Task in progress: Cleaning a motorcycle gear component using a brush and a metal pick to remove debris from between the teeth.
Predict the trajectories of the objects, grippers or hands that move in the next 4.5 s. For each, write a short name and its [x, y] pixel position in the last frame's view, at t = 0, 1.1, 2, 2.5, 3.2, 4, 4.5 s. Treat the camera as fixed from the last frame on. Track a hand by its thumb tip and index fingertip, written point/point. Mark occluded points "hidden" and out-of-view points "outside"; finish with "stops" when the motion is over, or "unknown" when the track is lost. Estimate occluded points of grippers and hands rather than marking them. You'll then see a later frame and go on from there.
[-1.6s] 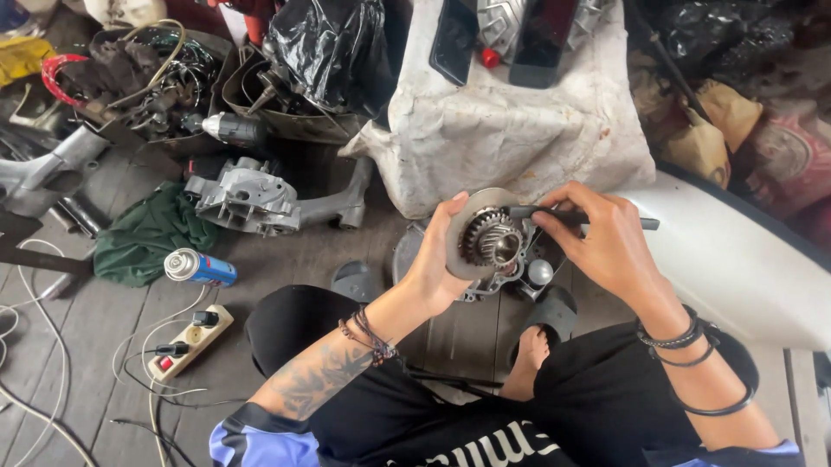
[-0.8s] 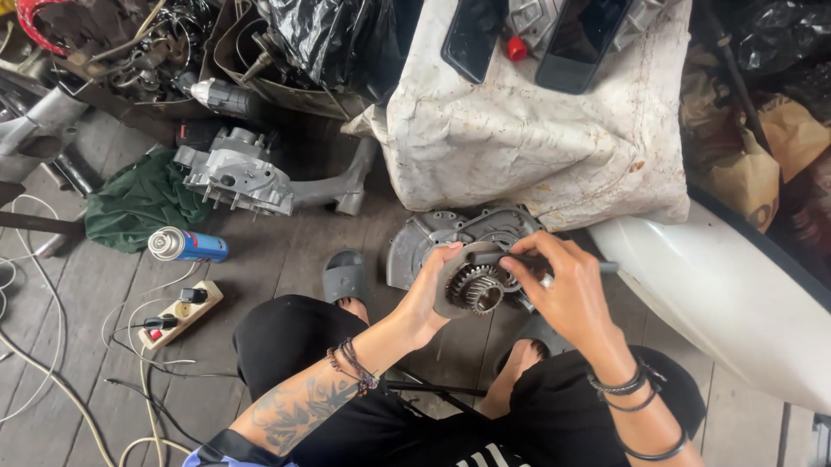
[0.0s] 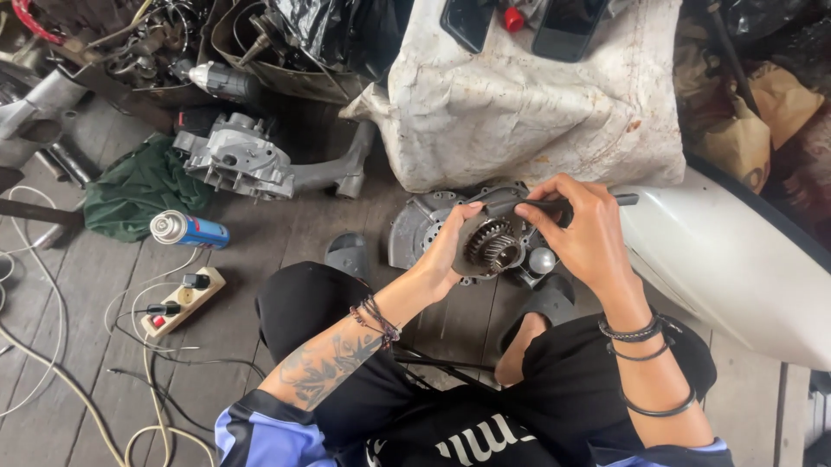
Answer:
metal gear assembly with round plate: [488, 241] [499, 247] [511, 248] [525, 262] [535, 272] [500, 241] [502, 228]
dark curved metal pick bar: [565, 205] [586, 210] [575, 232] [587, 255] [593, 264] [620, 367] [602, 290]
left hand: [479, 203]/[496, 208] [485, 219]/[516, 232] [500, 215]/[530, 227] [514, 238]/[547, 245] [522, 244]/[554, 253] [473, 203]/[519, 213] [479, 181]/[516, 206]
right hand: [518, 209]/[532, 202] [542, 214]/[560, 207] [543, 228]/[554, 236] [561, 259]/[580, 255] [567, 263]/[579, 264] [601, 362]/[605, 378] [575, 270]/[579, 301]

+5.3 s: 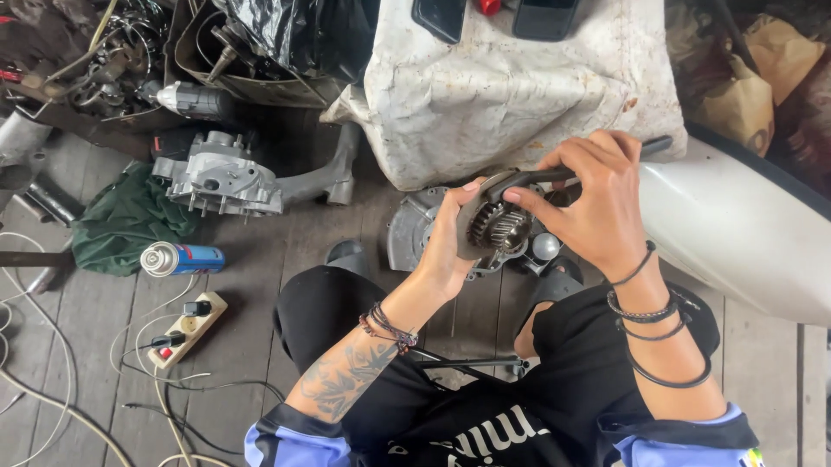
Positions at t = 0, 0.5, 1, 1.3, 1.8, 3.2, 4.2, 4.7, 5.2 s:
dark curved metal pick bar: [578, 167] [567, 171] [583, 173] [583, 178] [588, 174] [583, 182] [587, 183] [595, 177] [591, 177]
left hand: [469, 185]/[498, 187] [477, 191]/[509, 198] [484, 197]/[513, 211] [484, 201]/[518, 211] [483, 199]/[515, 213] [485, 194]/[518, 215] [484, 206]/[516, 204] [483, 203]/[516, 203] [475, 202]/[510, 200]
right hand: [501, 190]/[542, 177] [494, 204]/[534, 185] [508, 201]/[555, 183] [507, 203]/[552, 187] [512, 199]/[560, 183] [501, 216]/[546, 198] [506, 204]/[555, 198] [512, 197]/[564, 190] [519, 199]/[564, 187]

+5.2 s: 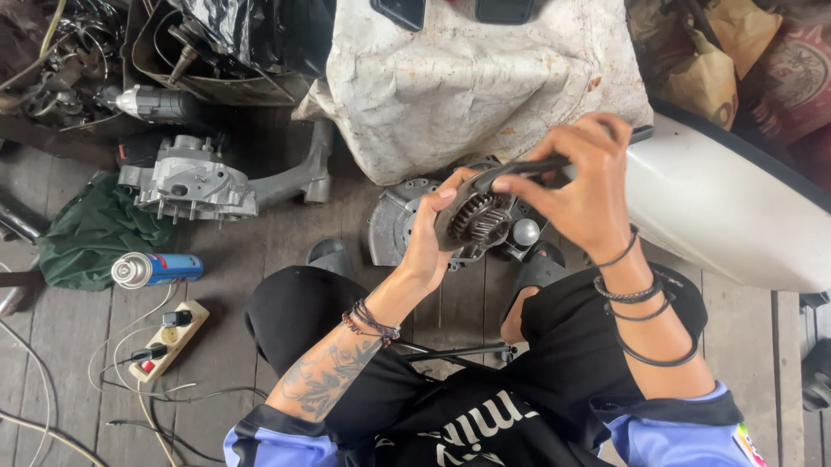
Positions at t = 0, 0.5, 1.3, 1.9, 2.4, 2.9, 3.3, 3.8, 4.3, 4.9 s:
metal gear assembly with round plate: [474, 215] [475, 218] [474, 219] [481, 225] [482, 226] [480, 226] [473, 217] [427, 186] [444, 197] [440, 206]
dark curved metal pick bar: [564, 161] [555, 167] [556, 169] [577, 157] [577, 161] [618, 140] [569, 156] [513, 223] [489, 246] [483, 255]
left hand: [448, 193]/[484, 188] [450, 195]/[489, 197] [452, 196]/[489, 201] [464, 204]/[496, 205] [464, 204]/[500, 206] [458, 198]/[502, 199] [437, 168]/[497, 169] [381, 156]/[432, 125] [406, 163]/[445, 145] [409, 174]/[443, 155]
right hand: [493, 187]/[537, 173] [483, 191]/[527, 171] [477, 196]/[523, 177] [494, 190]/[538, 170] [489, 199]/[530, 179] [522, 153]/[580, 148] [529, 144]/[546, 147] [492, 218]/[500, 212] [463, 241]/[463, 231] [462, 256]/[464, 246]

